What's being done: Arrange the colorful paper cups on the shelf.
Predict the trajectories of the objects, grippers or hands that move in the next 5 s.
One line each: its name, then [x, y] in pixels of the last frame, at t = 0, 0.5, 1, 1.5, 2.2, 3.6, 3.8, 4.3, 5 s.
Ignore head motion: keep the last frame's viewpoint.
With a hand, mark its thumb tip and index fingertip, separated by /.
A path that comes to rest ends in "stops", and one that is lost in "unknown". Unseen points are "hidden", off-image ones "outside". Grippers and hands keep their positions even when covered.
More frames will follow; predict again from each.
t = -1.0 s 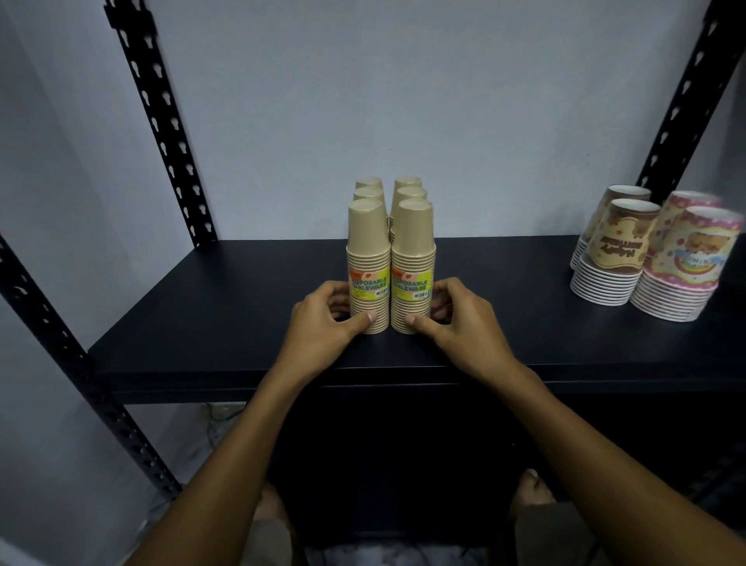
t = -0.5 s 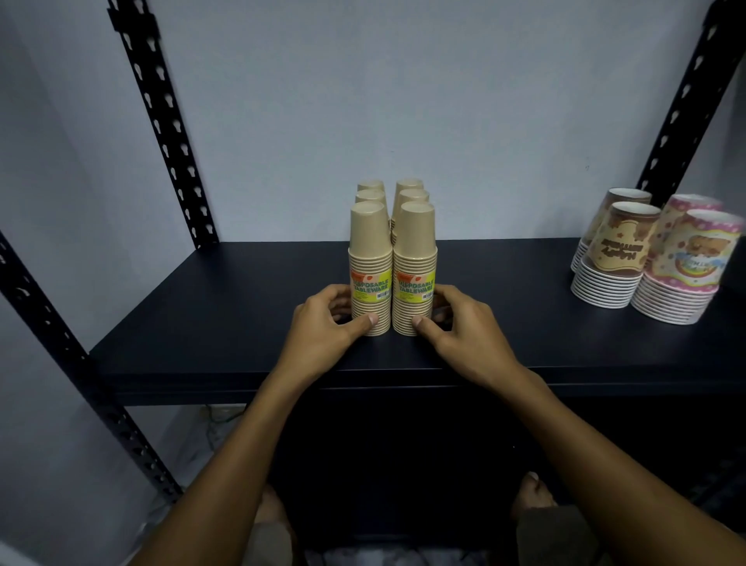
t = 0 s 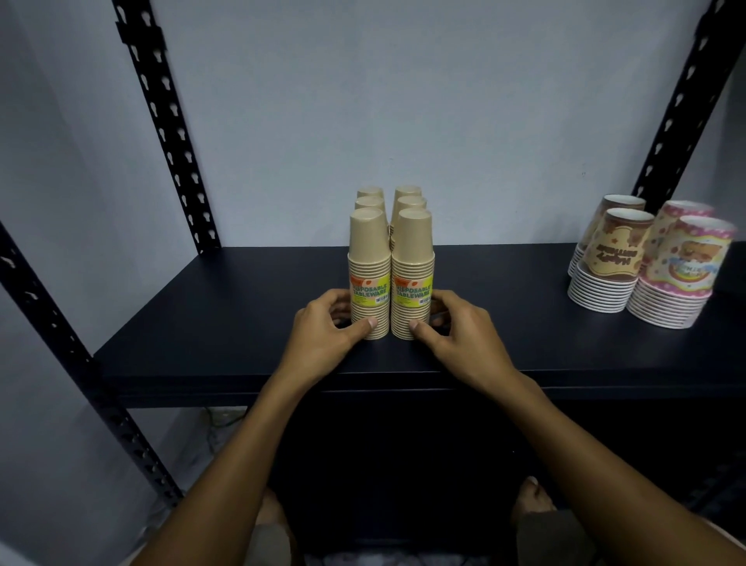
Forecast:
stack of brown Happy Birthday cups: [612, 260] [612, 260] [612, 260] [619, 259] [544, 257] [461, 249] stops
stack of pink teddy bear cups: [682, 272] [682, 272] [682, 272] [685, 270] [607, 264] [512, 250] [512, 250] [513, 250] [517, 244]
left hand: [375, 319]/[362, 293] [364, 298]/[337, 284] [525, 343]/[515, 324] [614, 294]/[571, 256] [550, 287]/[521, 262] [469, 283]/[433, 265] [469, 283]/[432, 264] [470, 283]/[431, 263] [508, 292]/[493, 257]
right hand: [411, 320]/[419, 289] [425, 320]/[439, 290] [582, 320]/[585, 312] [666, 302]/[722, 279] [589, 291]/[616, 262] [515, 278]/[527, 257] [506, 279]/[521, 254] [508, 280]/[525, 252] [553, 287]/[573, 267]

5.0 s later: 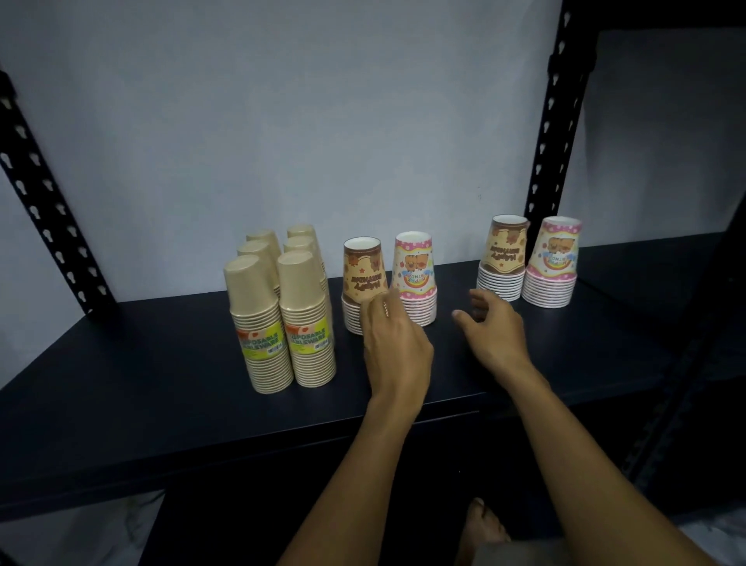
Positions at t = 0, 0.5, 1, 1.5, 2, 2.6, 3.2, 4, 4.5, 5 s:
stack of brown Happy Birthday cups: [504, 258] [504, 258] [506, 256] [501, 271] [450, 308] [383, 309] [382, 312] [374, 310] stops
stack of pink teddy bear cups: [554, 261] [554, 261] [557, 259] [556, 277] [507, 304] [439, 305] [436, 304] stops
left hand: [410, 322]/[392, 289] [502, 310]/[497, 306] [521, 288]/[489, 268] [515, 307]/[479, 286] [475, 347]/[428, 320] [414, 346]/[358, 317] [405, 351]/[355, 307] [394, 352]/[352, 316] stops
right hand: [455, 310]/[472, 288] [551, 304]/[578, 288] [541, 286]/[568, 263] [538, 305]/[563, 279] [501, 335]/[515, 297] [440, 338]/[451, 294] [435, 344]/[454, 296] [434, 342]/[451, 309] stops

